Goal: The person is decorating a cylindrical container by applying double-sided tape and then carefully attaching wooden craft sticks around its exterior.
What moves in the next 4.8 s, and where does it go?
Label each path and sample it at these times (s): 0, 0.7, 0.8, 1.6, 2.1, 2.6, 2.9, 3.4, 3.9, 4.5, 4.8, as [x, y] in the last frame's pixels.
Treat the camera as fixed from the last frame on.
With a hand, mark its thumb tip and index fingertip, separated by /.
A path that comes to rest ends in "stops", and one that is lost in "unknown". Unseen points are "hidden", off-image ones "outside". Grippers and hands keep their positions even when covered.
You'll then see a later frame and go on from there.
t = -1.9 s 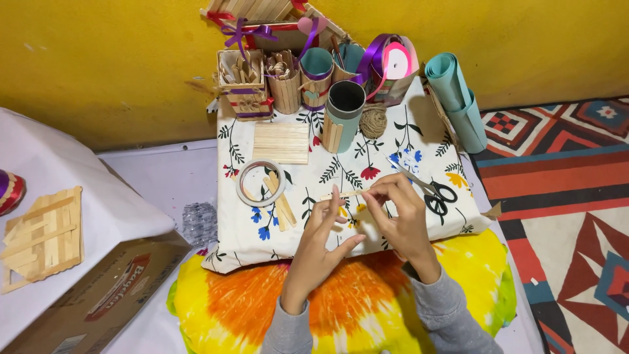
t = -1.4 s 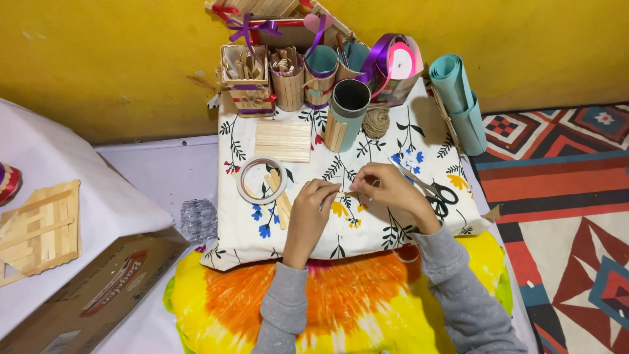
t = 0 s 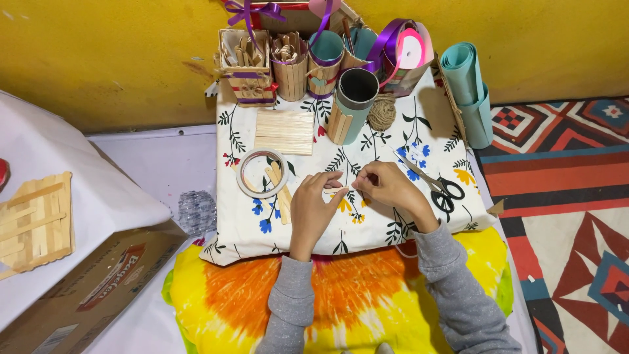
wooden craft stick with tape: [343, 190] [343, 189] [343, 189] [346, 190] [350, 173] [349, 172] [350, 174] [353, 182] [352, 189] [351, 195] [351, 195]
left hand: [347, 190]/[341, 174] [350, 188]/[341, 174] [350, 187]/[341, 174] [340, 190]/[334, 182] [341, 163]/[340, 160] [344, 166]/[342, 161] [346, 169]/[344, 163] [347, 171]/[344, 159] stops
right hand: [356, 184]/[358, 187] [357, 185]/[359, 187] [357, 184]/[359, 187] [362, 187]/[363, 181] [365, 167]/[354, 173] [356, 177]/[352, 175] [356, 180]/[351, 180] [356, 187]/[348, 188] [352, 193]/[344, 190] [354, 196]/[356, 183] [352, 194]/[351, 190]

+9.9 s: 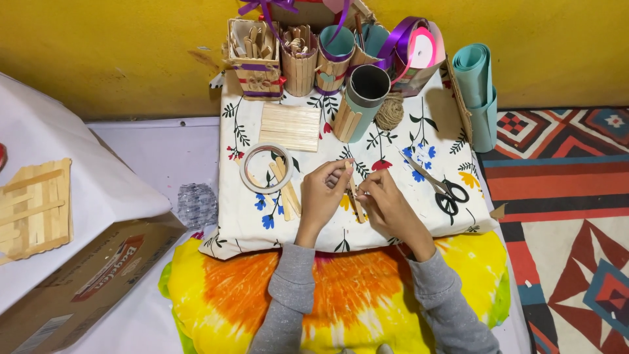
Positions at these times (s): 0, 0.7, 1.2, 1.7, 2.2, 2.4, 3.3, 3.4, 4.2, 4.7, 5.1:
teal cylindrical container: [361, 103] [361, 103] [361, 103] [361, 103] [361, 103] [363, 104] [363, 187] [362, 188] [369, 192] stops
wooden craft stick with tape: [355, 193] [358, 185] [356, 180] [353, 179] [388, 170] [374, 166] [398, 218] [397, 219] [376, 198] stops
left hand: [349, 170]/[351, 160] [348, 167]/[348, 158] [345, 165]/[345, 157] [343, 165]/[342, 158] [332, 152]/[342, 146] [350, 133]/[343, 105] [381, 190]/[342, 170] [382, 194]/[347, 170] [384, 242]/[354, 166] stops
right hand: [360, 195]/[358, 195] [430, 157]/[429, 155] [353, 194]/[356, 173] [361, 195]/[357, 187] [410, 146]/[401, 153] [395, 132]/[386, 143] [405, 186]/[399, 197] [405, 184]/[400, 195] [376, 173]/[377, 158] [373, 176]/[375, 163] [371, 174]/[373, 163]

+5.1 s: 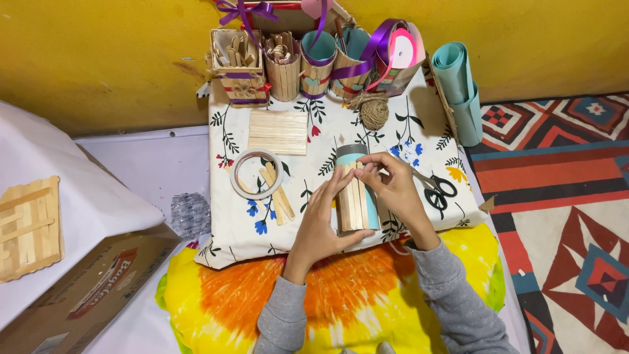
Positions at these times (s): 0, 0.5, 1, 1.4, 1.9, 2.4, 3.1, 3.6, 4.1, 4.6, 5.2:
left hand: [373, 236]/[339, 166] [371, 234]/[337, 167] [373, 235]/[341, 170] [372, 235]/[341, 172] [372, 234]/[343, 172] [373, 234]/[343, 172] [373, 234]/[344, 174] [373, 234]/[346, 174] [373, 232]/[350, 175] stops
right hand: [357, 171]/[359, 160] [358, 173]/[359, 161] [358, 173]/[359, 159] [357, 172]/[361, 160] [356, 172]/[361, 159] [357, 172]/[360, 160] [357, 172]/[360, 163] [356, 173]/[359, 163] [358, 189]/[359, 161] [359, 182]/[360, 160] [356, 181]/[358, 161]

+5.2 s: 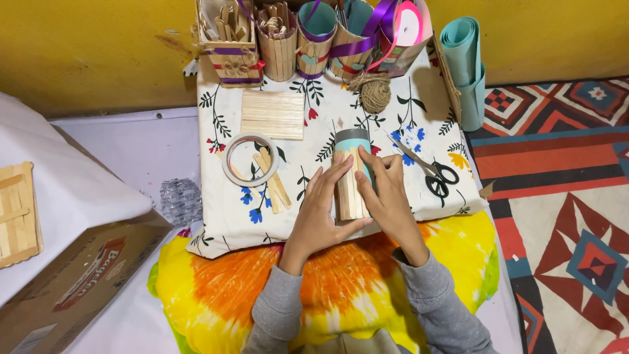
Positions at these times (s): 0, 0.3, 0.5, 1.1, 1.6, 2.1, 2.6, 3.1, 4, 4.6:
teal cylindrical container: [354, 175] [355, 176] [355, 177] [356, 176] [359, 163] [346, 166] [371, 139] [361, 112] [348, 104] [348, 104]
wooden craft stick with tape: [361, 185] [361, 186] [361, 186] [363, 183] [366, 172] [354, 178] [383, 150] hidden hidden hidden
wooden craft stick: hidden hidden hidden hidden hidden hidden hidden hidden [276, 186] [283, 169]
left hand: [374, 224]/[353, 165] [375, 225]/[358, 168] [373, 226]/[360, 171] [369, 212]/[337, 159] [361, 173]/[329, 147] [370, 174]/[344, 160] [331, 184]/[319, 167] [284, 169]/[240, 135] [273, 172]/[231, 143] [255, 158]/[223, 142]
right hand: [358, 172]/[360, 150] [359, 174]/[365, 146] [359, 179]/[372, 149] [361, 189]/[376, 168] [361, 187]/[372, 146] [355, 186]/[357, 157] [384, 157]/[365, 138] [332, 141]/[367, 104] [311, 183]/[329, 157] [294, 183]/[298, 177]

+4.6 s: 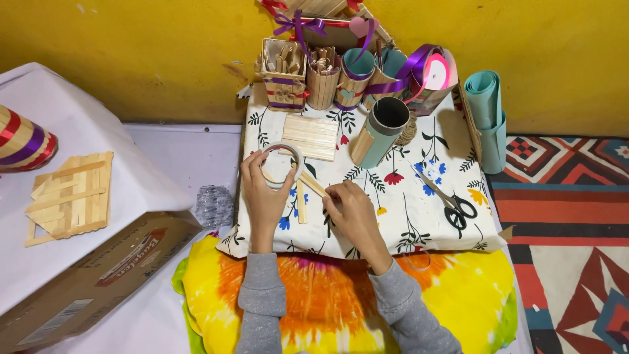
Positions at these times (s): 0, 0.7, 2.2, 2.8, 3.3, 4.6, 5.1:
roll of double-sided tape: [280, 165] [280, 165] [283, 165] [283, 165] [283, 165] [293, 169] [345, 195]
wooden craft stick: [314, 185] [328, 185] [347, 187] [375, 203] [376, 196] [387, 196] [387, 196]
wooden craft stick: [301, 200] [301, 200] [295, 183] [314, 199] [321, 198] stops
left hand: [292, 172]/[267, 155] [303, 179]/[292, 166] [286, 174]/[286, 165] [315, 187]/[308, 169] [326, 186]/[320, 178] [313, 179]/[273, 157] [354, 219]/[324, 164]
right hand: [323, 199]/[327, 194] [348, 198]/[338, 195] [350, 187]/[348, 183] [372, 207]/[379, 202] [376, 202]/[376, 193] [334, 206]/[327, 202] [345, 206]/[341, 195]

